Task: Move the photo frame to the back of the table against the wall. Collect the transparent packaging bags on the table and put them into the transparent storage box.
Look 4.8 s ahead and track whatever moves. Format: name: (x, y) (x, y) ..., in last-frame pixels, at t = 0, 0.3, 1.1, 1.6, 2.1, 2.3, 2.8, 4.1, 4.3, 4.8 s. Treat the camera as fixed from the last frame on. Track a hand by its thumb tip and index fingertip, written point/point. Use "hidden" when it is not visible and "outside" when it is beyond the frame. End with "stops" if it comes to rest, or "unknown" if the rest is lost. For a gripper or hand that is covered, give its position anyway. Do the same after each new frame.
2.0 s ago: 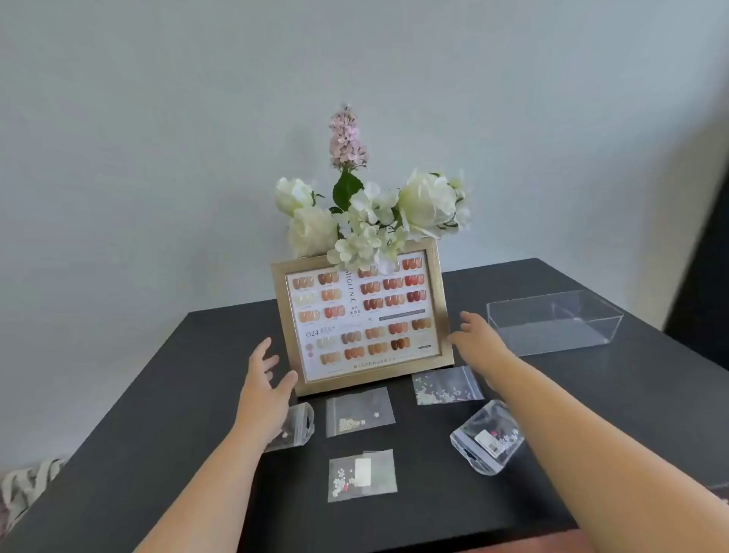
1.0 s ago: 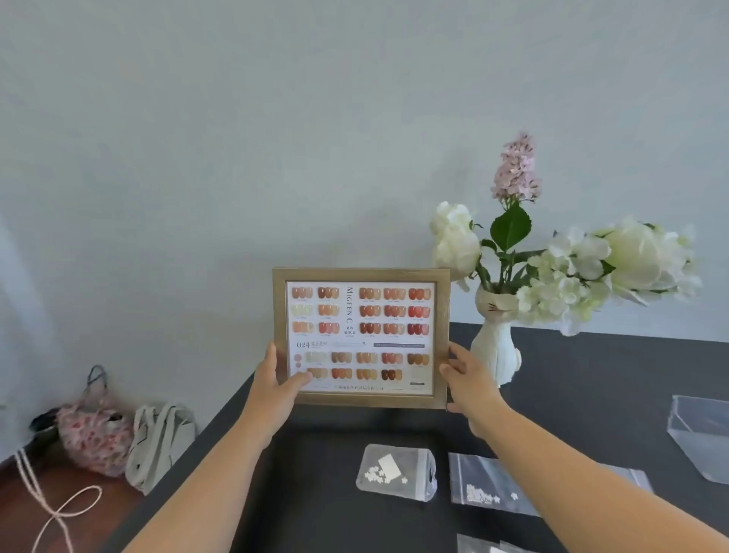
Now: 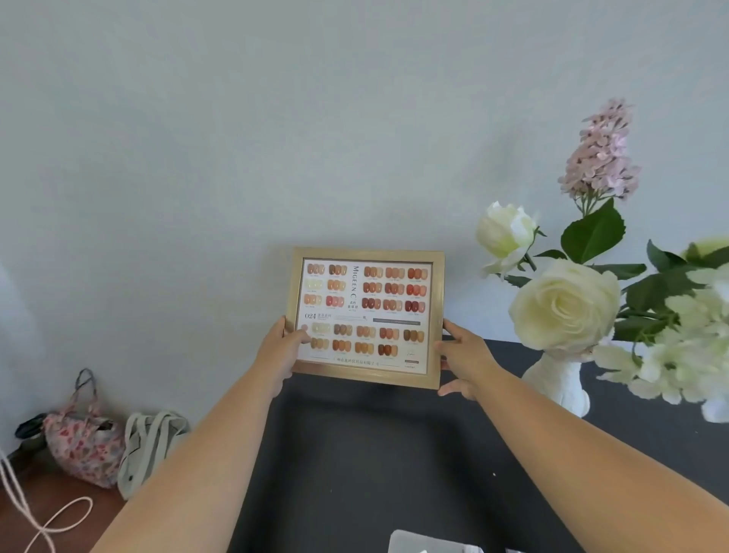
wooden photo frame with nail color chart: (364, 317) (373, 305) (391, 304) (394, 307) stops
rounded clear pouch with white charms: (433, 544) (433, 544) (433, 544) (433, 544) (433, 544) (433, 544) (433, 544) outside outside outside
left hand: (308, 333)/(304, 327) (322, 324)/(319, 315) (340, 328)/(335, 308) (342, 334)/(340, 312) (338, 339)/(322, 316) (334, 353)/(314, 325) (361, 412)/(363, 384) outside/(521, 545) outside/(615, 540) outside
right hand: (424, 342)/(431, 321) (432, 330)/(440, 311) (454, 334)/(458, 315) (459, 334)/(462, 317) (459, 338)/(465, 325) (458, 349)/(476, 335) (464, 414)/(457, 401) outside/(650, 547) outside outside

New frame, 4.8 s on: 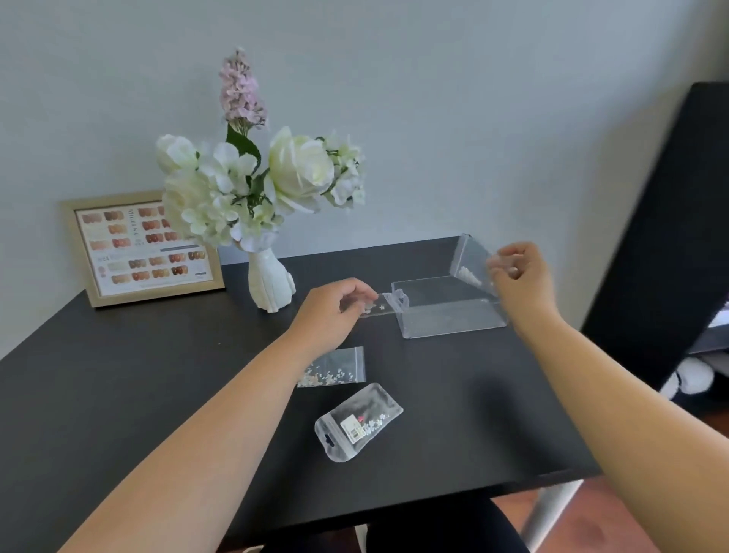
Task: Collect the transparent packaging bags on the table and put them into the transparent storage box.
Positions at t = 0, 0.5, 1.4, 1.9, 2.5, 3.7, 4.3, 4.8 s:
rounded clear pouch with white charms: (379, 304) (433, 287) (429, 316) (429, 316) (429, 316) (429, 316) hidden hidden
clear zip bag with cream beads: (476, 267) (468, 311) (469, 313) (469, 313) (469, 313) hidden hidden hidden
clear zip bag with silver rhinestones: (334, 367) (334, 367) (334, 367) (336, 365) (332, 366) (438, 274) (424, 298) (424, 310)
rounded clear pouch with label and mixed gems: (358, 421) (358, 421) (358, 421) (358, 421) (396, 365) (463, 315) stops
left hand: (362, 303)/(378, 301) (415, 273)/(433, 275) (410, 294)/(418, 283) (332, 373)/(325, 344) (326, 365)/(324, 352) (416, 271)/(414, 267) (405, 292)/(404, 277) (370, 332)/(374, 318)
right hand: (501, 273)/(499, 252) (486, 287)/(469, 287) (493, 290)/(478, 283) (381, 383)/(376, 371) (398, 366)/(394, 362) (496, 290)/(474, 280) (479, 306)/(467, 290) (443, 281)/(429, 261)

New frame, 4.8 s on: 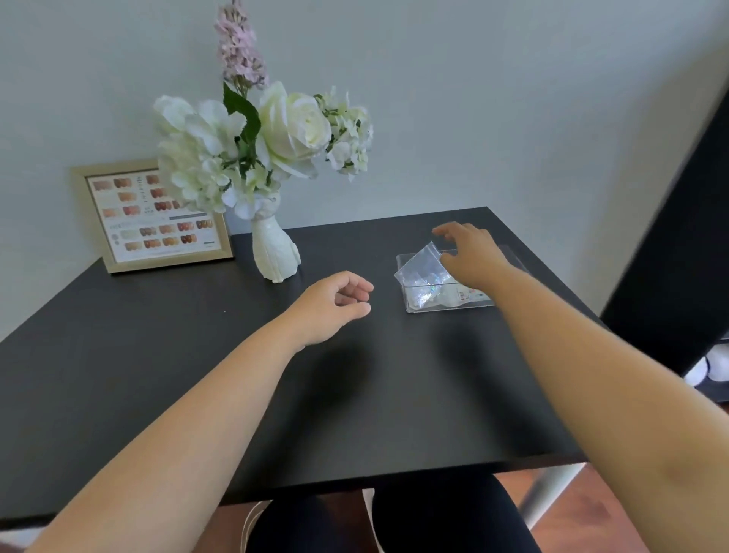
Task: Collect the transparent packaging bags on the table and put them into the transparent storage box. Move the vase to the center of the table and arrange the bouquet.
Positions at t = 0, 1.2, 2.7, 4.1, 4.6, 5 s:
small clear bag with white label and pink beads: hidden (272, 365) (440, 291) hidden hidden hidden
left hand: (369, 306)/(373, 291) (269, 377)/(268, 374) (395, 268)/(382, 232) (270, 268)/(258, 249) (269, 271)/(257, 253) (267, 272)/(258, 255)
right hand: (450, 255)/(436, 233) (457, 265)/(446, 269) (484, 275)/(476, 275) (289, 266)/(297, 249) (288, 271)/(296, 252) (292, 275)/(297, 256)

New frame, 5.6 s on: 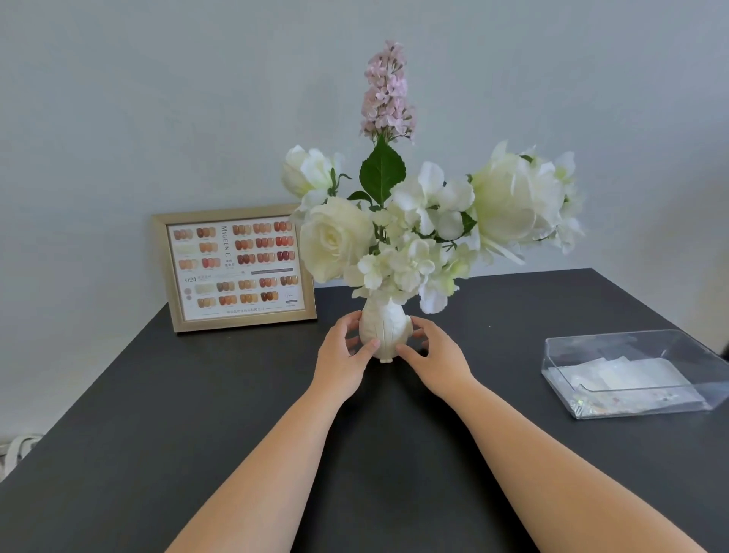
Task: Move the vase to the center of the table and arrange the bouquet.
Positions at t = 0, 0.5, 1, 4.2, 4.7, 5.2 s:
white ceramic vase: (385, 325) (388, 302) (389, 287) stops
bouquet of white and pink flowers: (416, 217) (414, 204) (414, 192) (412, 184) stops
left hand: (377, 341)/(367, 313) (383, 317)/(368, 295) (384, 300)/(372, 282) (378, 172)/(391, 184) (366, 183)/(380, 191) (355, 162)/(331, 148)
right hand: (397, 346)/(406, 319) (400, 322)/(415, 295) (399, 307)/(412, 283) (405, 183)/(414, 186) unknown

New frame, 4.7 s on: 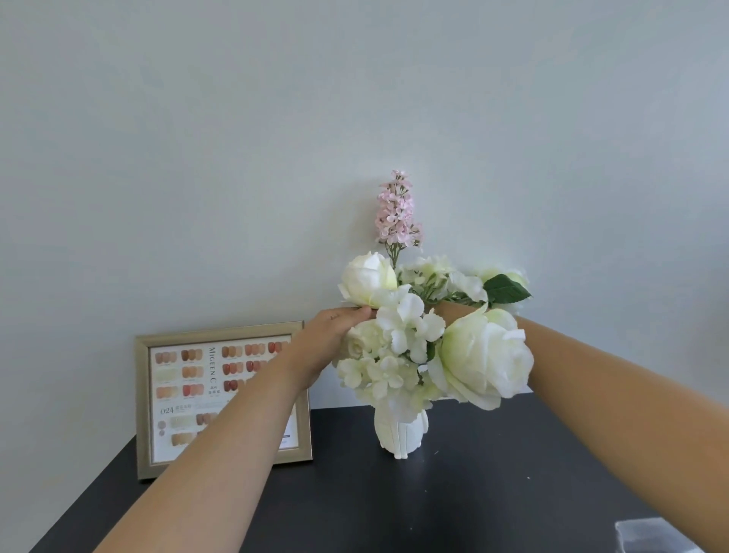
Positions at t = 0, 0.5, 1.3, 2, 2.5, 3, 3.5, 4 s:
left hand: (370, 310)/(387, 317) (357, 292)/(332, 271) (386, 292)/(362, 285) (377, 287)/(378, 265) (392, 305)/(397, 292) (387, 295)/(378, 261) (393, 295)/(393, 269) (383, 307)/(389, 276)

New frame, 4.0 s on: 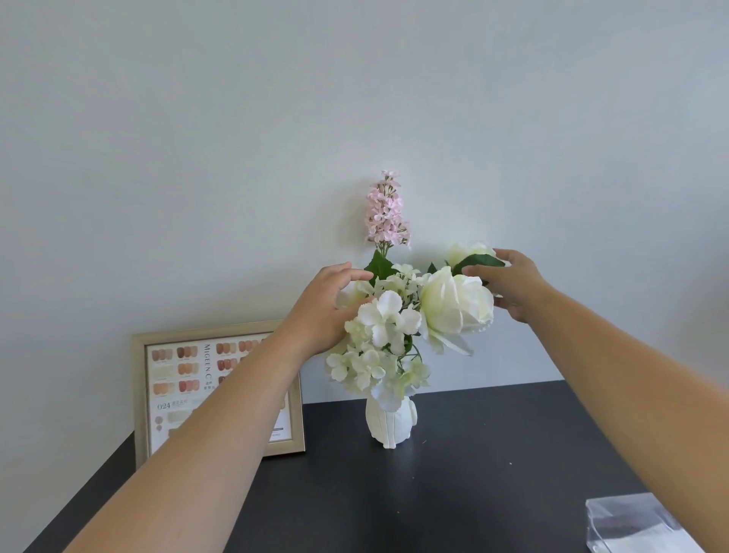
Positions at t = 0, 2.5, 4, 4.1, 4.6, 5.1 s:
bouquet of white and pink flowers: (402, 316) (396, 314) (387, 305) (388, 304) (388, 309) (391, 309)
left hand: (369, 303)/(374, 273) (361, 305)/(360, 273) (382, 333)/(383, 314) (388, 341)/(388, 317) (340, 328)/(338, 304) (357, 317)/(363, 303)
right hand: (462, 272)/(486, 253) (443, 268)/(433, 256) (435, 327)/(422, 316) (436, 324)/(422, 315) (442, 312)/(430, 284) (441, 318)/(427, 298)

